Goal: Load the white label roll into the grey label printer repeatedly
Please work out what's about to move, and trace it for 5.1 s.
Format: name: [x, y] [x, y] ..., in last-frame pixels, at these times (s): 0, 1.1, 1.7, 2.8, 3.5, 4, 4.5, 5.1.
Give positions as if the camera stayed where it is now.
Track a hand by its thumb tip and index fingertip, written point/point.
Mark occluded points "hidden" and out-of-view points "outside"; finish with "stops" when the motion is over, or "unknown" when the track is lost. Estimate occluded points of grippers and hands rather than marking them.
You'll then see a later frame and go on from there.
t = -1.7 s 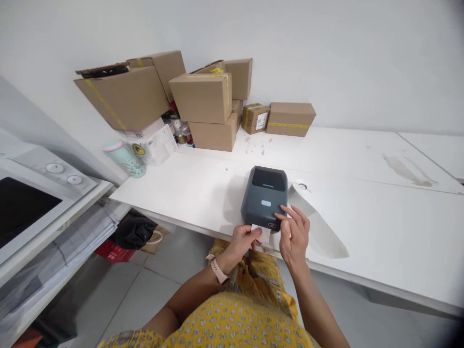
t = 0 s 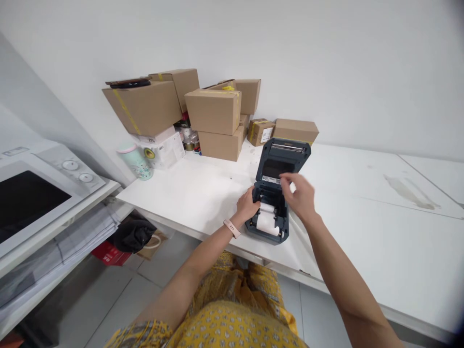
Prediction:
small white label roll: [267, 212] [353, 204] [338, 227] hidden [335, 227] stops
large white label roll: [303, 204] [303, 204] [303, 204] [301, 194] [267, 200] stops
left hand: [257, 202]/[256, 186] [253, 201]/[256, 185] [253, 201]/[256, 185] [252, 202]/[254, 185] [251, 202]/[254, 185] [251, 201]/[255, 185] [252, 201]/[256, 185] [261, 222]/[250, 202]
right hand: [285, 178]/[279, 174] [346, 213]/[342, 197] [338, 230]/[343, 219] [293, 202]/[292, 188] [262, 210]/[260, 194] [261, 205]/[257, 195] [259, 230]/[253, 216] [270, 231]/[263, 223]

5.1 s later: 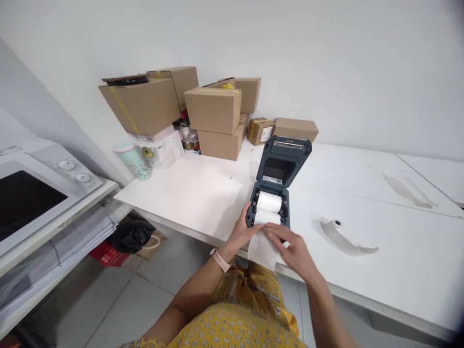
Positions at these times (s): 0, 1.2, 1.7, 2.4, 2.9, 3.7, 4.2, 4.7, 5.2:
grey label printer: [273, 189] [273, 207] [274, 205] [272, 206] [271, 204] [272, 207] [275, 198] [274, 189] [274, 186]
large white label roll: [269, 203] [263, 248] [263, 248] [264, 249] [264, 251] [271, 203] stops
left hand: [263, 222]/[251, 201] [277, 196]/[273, 176] [288, 207]/[284, 184] [267, 247]/[266, 249] [259, 240]/[258, 243] [256, 215]/[248, 201] [253, 189]/[254, 181] [255, 204]/[255, 187] [254, 203]/[250, 182]
right hand: [272, 231]/[265, 223] [286, 225]/[283, 213] [284, 222]/[287, 208] [286, 230]/[283, 213] [277, 222]/[271, 214] [286, 233]/[291, 212] [300, 192]/[304, 170] [299, 144]/[311, 129] [261, 207]/[259, 193]

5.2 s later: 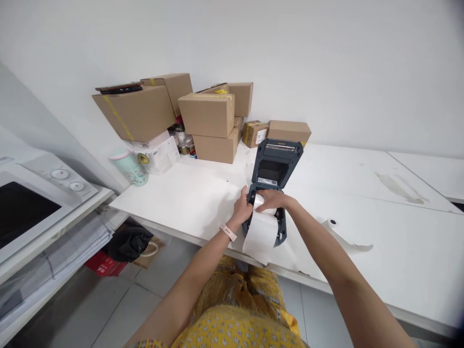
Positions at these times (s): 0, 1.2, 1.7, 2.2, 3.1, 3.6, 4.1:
grey label printer: [269, 189] [269, 198] stops
small white label roll: [331, 225] [333, 225] [305, 202] [286, 206] [261, 210] stops
large white label roll: [265, 203] [300, 212] stops
right hand: [257, 210]/[255, 196] [338, 222]/[330, 217] [304, 205]/[291, 198] unknown

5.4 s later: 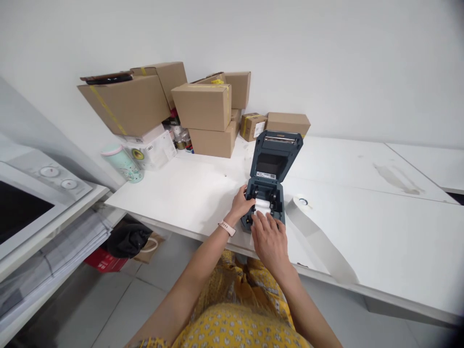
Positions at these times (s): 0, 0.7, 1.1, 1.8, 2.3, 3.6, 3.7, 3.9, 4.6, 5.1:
grey label printer: [267, 189] [266, 190] [266, 193] [268, 203] [268, 201] [267, 202] [268, 200] [267, 197] [267, 188] [266, 192]
small white label roll: [262, 206] [265, 226] [265, 226] [265, 226] [265, 226] [265, 226] [265, 226] [265, 226] [261, 205] [289, 199]
left hand: [253, 201]/[248, 185] [262, 220]/[246, 197] [261, 232]/[235, 204] [277, 191]/[277, 175] [260, 196]/[254, 186] [247, 216]/[243, 202] [247, 210]/[244, 197] [245, 189]/[245, 179] [252, 201]/[248, 183] [249, 200]/[245, 182]
right hand: [255, 227]/[253, 217] [301, 171]/[304, 157] [300, 152]/[286, 149] [278, 233]/[269, 217] [282, 231]/[271, 218] [281, 224]/[282, 207] [285, 222]/[291, 203] [292, 187]/[303, 166] [265, 201]/[260, 201] [287, 206]/[284, 197]

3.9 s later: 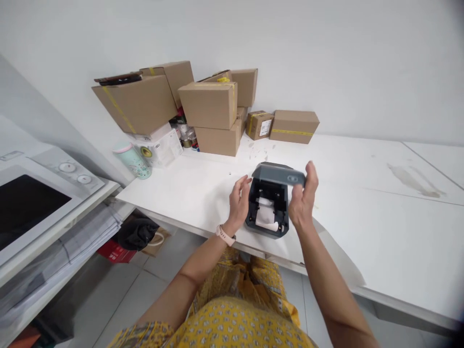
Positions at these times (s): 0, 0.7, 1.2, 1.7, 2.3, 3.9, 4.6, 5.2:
grey label printer: [270, 195] [271, 187] [270, 190] [271, 192] [271, 191] [270, 191] [269, 186] [270, 186]
small white label roll: [266, 207] [264, 203] [292, 197] [339, 227] stops
large white label roll: [304, 204] [304, 204] [304, 204] [304, 204] [304, 204] [312, 194] [265, 197] [266, 198]
left hand: [248, 186]/[248, 177] [256, 199]/[252, 181] [252, 198]/[249, 180] stops
right hand: [295, 185]/[308, 164] [269, 199]/[264, 200] [290, 204]/[288, 195] [333, 226]/[337, 221] [333, 225]/[334, 214] [305, 198]/[311, 180] [261, 203]/[259, 187] [260, 227]/[253, 213]

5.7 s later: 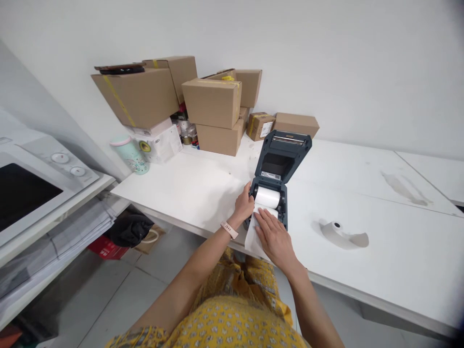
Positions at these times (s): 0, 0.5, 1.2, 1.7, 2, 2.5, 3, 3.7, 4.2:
grey label printer: [272, 187] [271, 187] [269, 196] [269, 201] stops
large white label roll: [268, 198] [267, 199] [260, 245] stops
left hand: [251, 197]/[250, 182] [262, 214]/[250, 196] [259, 227]/[240, 203] [255, 220]/[238, 202] [259, 213]/[248, 199] [260, 215]/[248, 201] unknown
right hand: [258, 228]/[252, 211] [267, 229]/[259, 222] [297, 193]/[292, 177] [274, 234]/[274, 219] [281, 233]/[272, 218] [284, 230]/[272, 220] [288, 233]/[276, 221] [279, 218]/[272, 211] [292, 225]/[295, 208]

